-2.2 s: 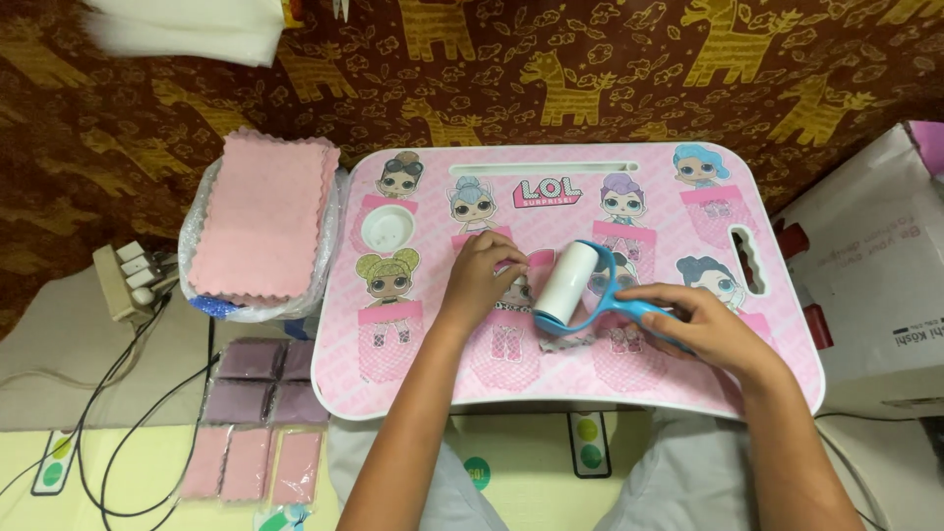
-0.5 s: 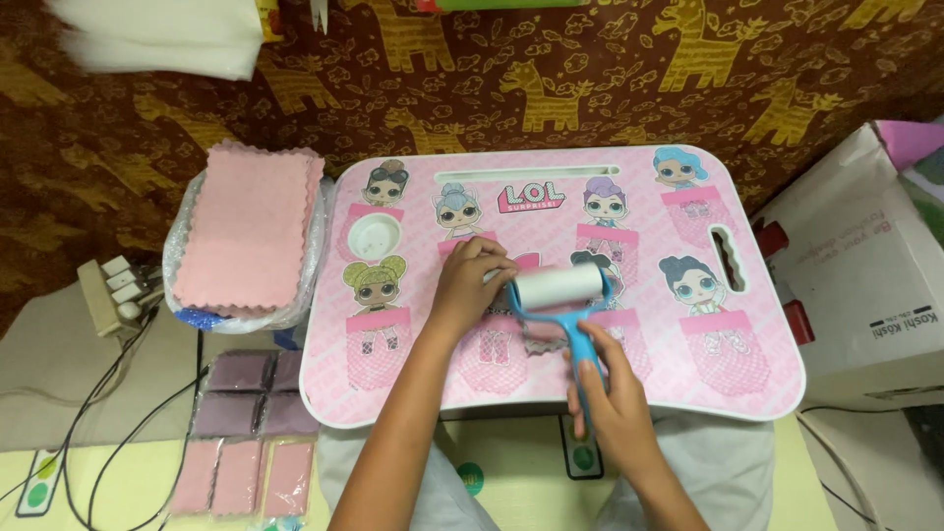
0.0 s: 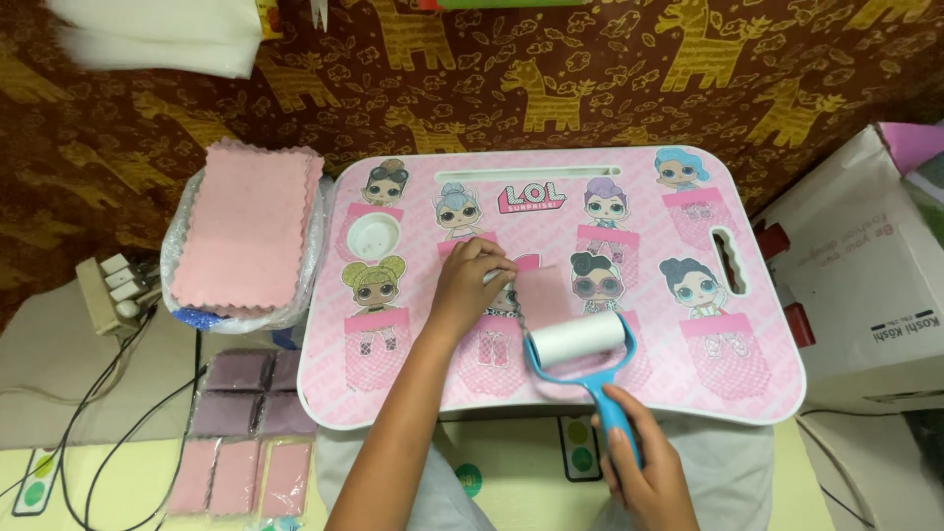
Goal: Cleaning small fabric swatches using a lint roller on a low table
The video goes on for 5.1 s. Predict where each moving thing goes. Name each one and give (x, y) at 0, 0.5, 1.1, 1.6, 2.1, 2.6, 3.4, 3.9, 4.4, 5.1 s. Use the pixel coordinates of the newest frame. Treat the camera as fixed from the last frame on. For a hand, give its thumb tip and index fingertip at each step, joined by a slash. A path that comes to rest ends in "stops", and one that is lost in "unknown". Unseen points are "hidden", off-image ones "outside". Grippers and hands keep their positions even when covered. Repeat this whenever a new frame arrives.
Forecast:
blue lint roller: (578, 344) (649, 277) (667, 265) (673, 265) (601, 350) (552, 274) (529, 286) (570, 293) (597, 316) (595, 319)
folded pink fabric swatch: (546, 307) (548, 317) (532, 331) (582, 315) (561, 317) stops
left hand: (513, 273)/(516, 270) (542, 301)/(572, 281) (518, 318)/(528, 287) (560, 288)/(571, 287) (506, 311)/(532, 294) (483, 300)/(500, 267) (483, 302)/(497, 268) (503, 308)/(524, 281) (500, 302)/(521, 281) (499, 299)/(515, 284)
right hand: (615, 430)/(606, 388) (678, 365)/(676, 329) (685, 347)/(688, 312) (694, 346)/(698, 312) (651, 438)/(642, 402) (596, 334)/(584, 306) (593, 313)/(571, 296) (641, 324)/(616, 308) (672, 356)/(644, 340) (667, 368)/(641, 339)

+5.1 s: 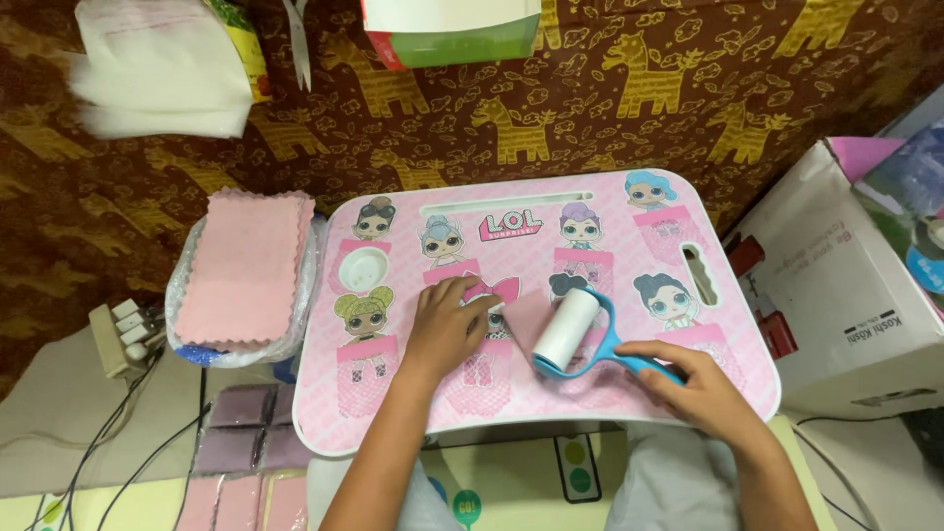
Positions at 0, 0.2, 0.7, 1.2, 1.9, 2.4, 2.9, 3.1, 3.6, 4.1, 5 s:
blue lint roller: (571, 332) (561, 326) (558, 329) (533, 310) (551, 320) (551, 321) (548, 307) (541, 296) (560, 324) (571, 338) (571, 340)
left hand: (482, 318)/(497, 303) (481, 315)/(496, 303) (480, 312)/(492, 293) (486, 313)/(494, 294) (487, 315)/(495, 297) (484, 315)/(494, 297) (487, 315)/(495, 287) (483, 317)/(495, 285) (494, 307)/(501, 286) (495, 308)/(502, 288) (502, 307)/(509, 290)
right hand: (640, 375)/(615, 348) (630, 363)/(605, 340) (616, 373)/(594, 351) (581, 357)/(563, 331) (593, 375)/(578, 349) (595, 372)/(578, 347) (588, 368)/(575, 343) (579, 356)/(565, 331) (608, 382)/(596, 360) (625, 400)/(608, 379) (613, 411)/(601, 384)

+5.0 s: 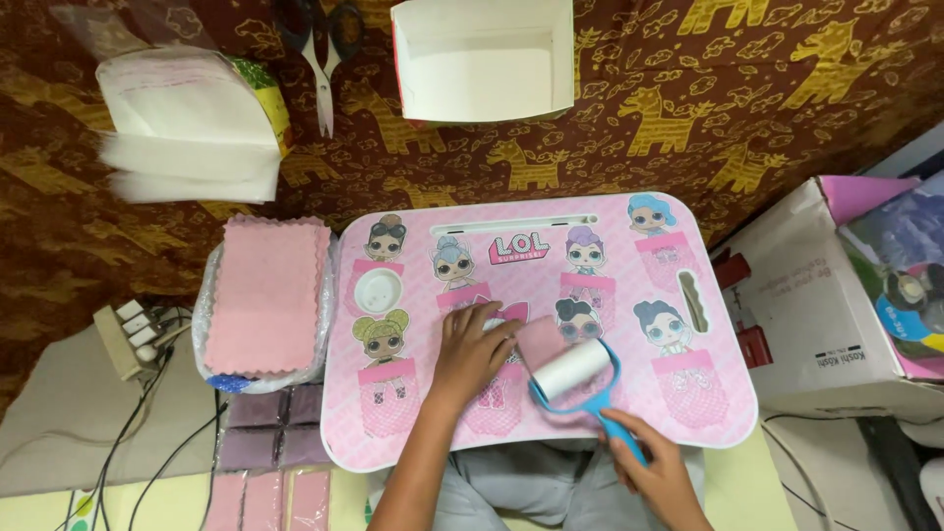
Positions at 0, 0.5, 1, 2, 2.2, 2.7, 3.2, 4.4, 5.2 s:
blue lint roller: (575, 372) (568, 348) (537, 331) (575, 335) (554, 339) (581, 372) (565, 369) (561, 331) (569, 359)
left hand: (513, 340)/(519, 324) (511, 344)/(516, 326) (502, 340)/(508, 317) (495, 341)/(514, 326) (494, 341)/(511, 327) (492, 338)/(513, 323) (492, 340)/(513, 323) (510, 345)/(515, 302) (506, 349)/(519, 306)
right hand: (613, 441)/(602, 414) (624, 395)/(607, 378) (597, 342)/(569, 324) (640, 344)/(624, 321) (618, 347)/(600, 326) (647, 382)/(632, 364) (629, 377)/(613, 359) (580, 405)/(583, 372) (590, 435)/(592, 404)

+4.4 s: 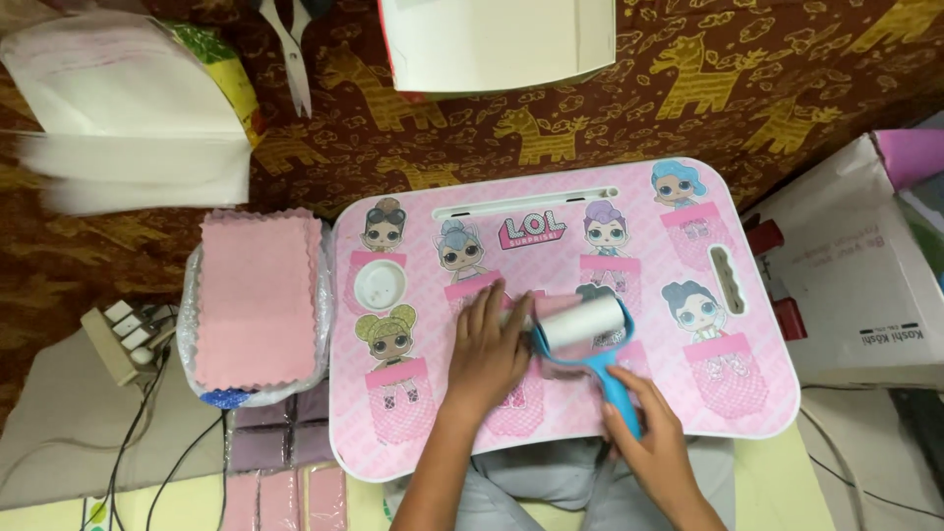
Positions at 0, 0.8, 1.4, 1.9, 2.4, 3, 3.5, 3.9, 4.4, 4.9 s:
blue lint roller: (583, 326) (590, 355) (574, 319) (621, 335) outside (501, 49) stops
small clear plastic bag: hidden hidden hidden hidden hidden hidden hidden (114, 89) (26, 62) (372, 190)
left hand: (525, 341)/(529, 294) (521, 345)/(533, 299) (507, 335)/(517, 302) (532, 337)/(531, 304) (526, 338)/(527, 305) (524, 335)/(520, 304) (376, 291)/(385, 273) (166, 145)/(156, 71) (21, 60)/(52, 56) (440, 316)/(432, 313)
right hand: (608, 407)/(608, 370) (619, 439)/(619, 403) (602, 394)/(601, 358) (665, 432)/(661, 405) (669, 144)/(664, 110) (442, 260)/(409, 277) (543, 289)/(534, 265) (568, 260)/(558, 235) (558, 262)/(543, 235) (585, 291)/(529, 287)

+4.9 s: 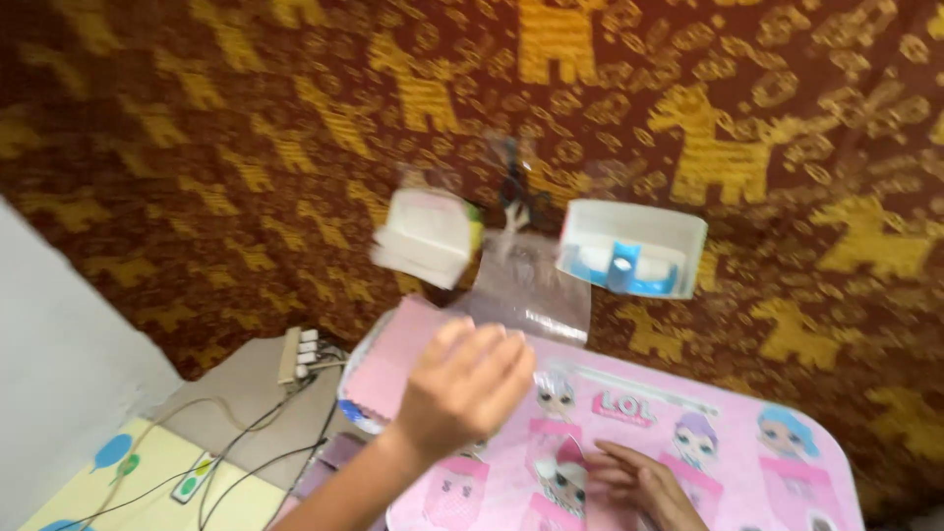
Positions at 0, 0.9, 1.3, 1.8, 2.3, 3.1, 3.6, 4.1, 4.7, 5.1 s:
folded pink fabric swatch: (611, 506) (611, 506) (611, 506) (610, 507) (668, 432) (670, 442) (641, 457) (631, 467) (617, 463) (604, 476)
small clear plastic bag: (528, 291) (591, 476) (593, 499) (571, 518) (571, 520) outside outside (599, 524) (601, 519) (601, 509)
left hand: (531, 355)/(527, 355) (570, 474)/(550, 432) (549, 458)/(558, 461) (546, 459)/(550, 463) (566, 473)/(569, 477) (595, 494)/(598, 490) (605, 492)/(607, 492) (600, 478)/(605, 484) (597, 474)/(602, 470) (596, 469)/(600, 464)
right hand: (643, 463)/(598, 444) (628, 460)/(596, 450) (659, 446)/(636, 435) (622, 499)/(621, 485) (712, 446)/(718, 438) (714, 459)/(725, 452) (656, 461)/(661, 442) (634, 468)/(637, 449) (622, 476)/(629, 448) (619, 476)/(613, 480)

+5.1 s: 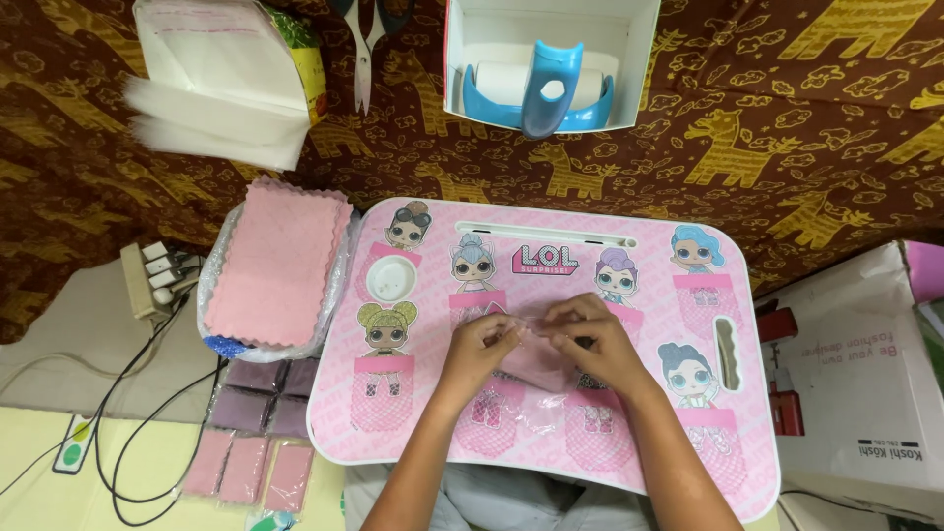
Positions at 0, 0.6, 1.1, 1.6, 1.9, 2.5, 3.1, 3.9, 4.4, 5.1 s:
folded pink fabric swatch: (537, 355) (531, 328) (531, 340) (533, 321) (539, 312) (544, 306) (541, 305) (542, 297) (544, 302) (542, 288)
small clear plastic bag: (533, 369) (529, 335) (531, 324) (533, 300) (541, 295) (546, 290) (542, 299) (543, 293) (545, 300) (543, 288)
left hand: (524, 331)/(526, 323) (502, 316)/(507, 307) (510, 313)/(498, 287) (528, 284)/(480, 232) (518, 288)/(491, 239) (522, 288)/(515, 253) (525, 281)/(522, 282) (512, 270)/(524, 266) (506, 280)/(523, 275) (515, 285)/(496, 233)
right hand: (548, 335)/(542, 338) (564, 318)/(563, 287) (559, 319)/(568, 282) (572, 291)/(589, 257) (570, 292)/(585, 254) (573, 293)/(588, 260) (571, 294)/(564, 285) (585, 288)/(576, 276) (586, 288)/(582, 275) (593, 289)/(599, 252)

